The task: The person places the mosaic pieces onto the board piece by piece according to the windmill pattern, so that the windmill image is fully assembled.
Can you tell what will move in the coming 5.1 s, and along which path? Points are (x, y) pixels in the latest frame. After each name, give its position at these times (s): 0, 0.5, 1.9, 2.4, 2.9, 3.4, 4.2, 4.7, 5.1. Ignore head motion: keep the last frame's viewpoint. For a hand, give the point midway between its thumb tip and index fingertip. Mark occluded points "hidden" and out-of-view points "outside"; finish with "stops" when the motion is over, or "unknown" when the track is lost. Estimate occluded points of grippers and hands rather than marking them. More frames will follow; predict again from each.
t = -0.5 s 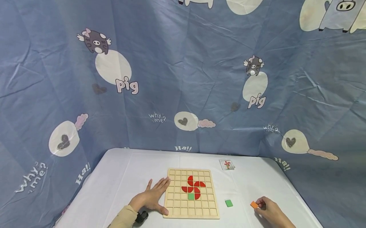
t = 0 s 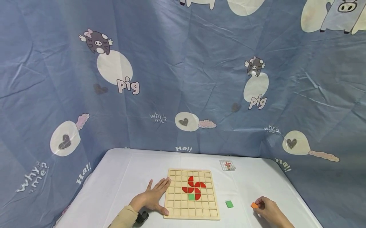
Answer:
orange square tile: (254, 206) (248, 201) (196, 198) (193, 202) (192, 204) stops
right hand: (251, 208) (243, 202) (192, 199) (188, 203) (188, 204) (187, 205) (189, 203) (201, 200) (213, 199)

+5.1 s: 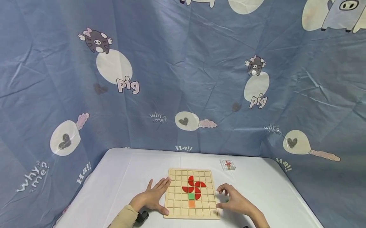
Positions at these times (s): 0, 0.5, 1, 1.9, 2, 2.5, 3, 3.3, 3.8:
green square tile: (229, 203) (229, 203) (229, 203) (226, 201) (224, 200) (210, 201) (197, 206) (193, 207) (192, 209)
right hand: (213, 198) (224, 199) (225, 202) (222, 202) (220, 202) (207, 202) (194, 207) (189, 209) (187, 211)

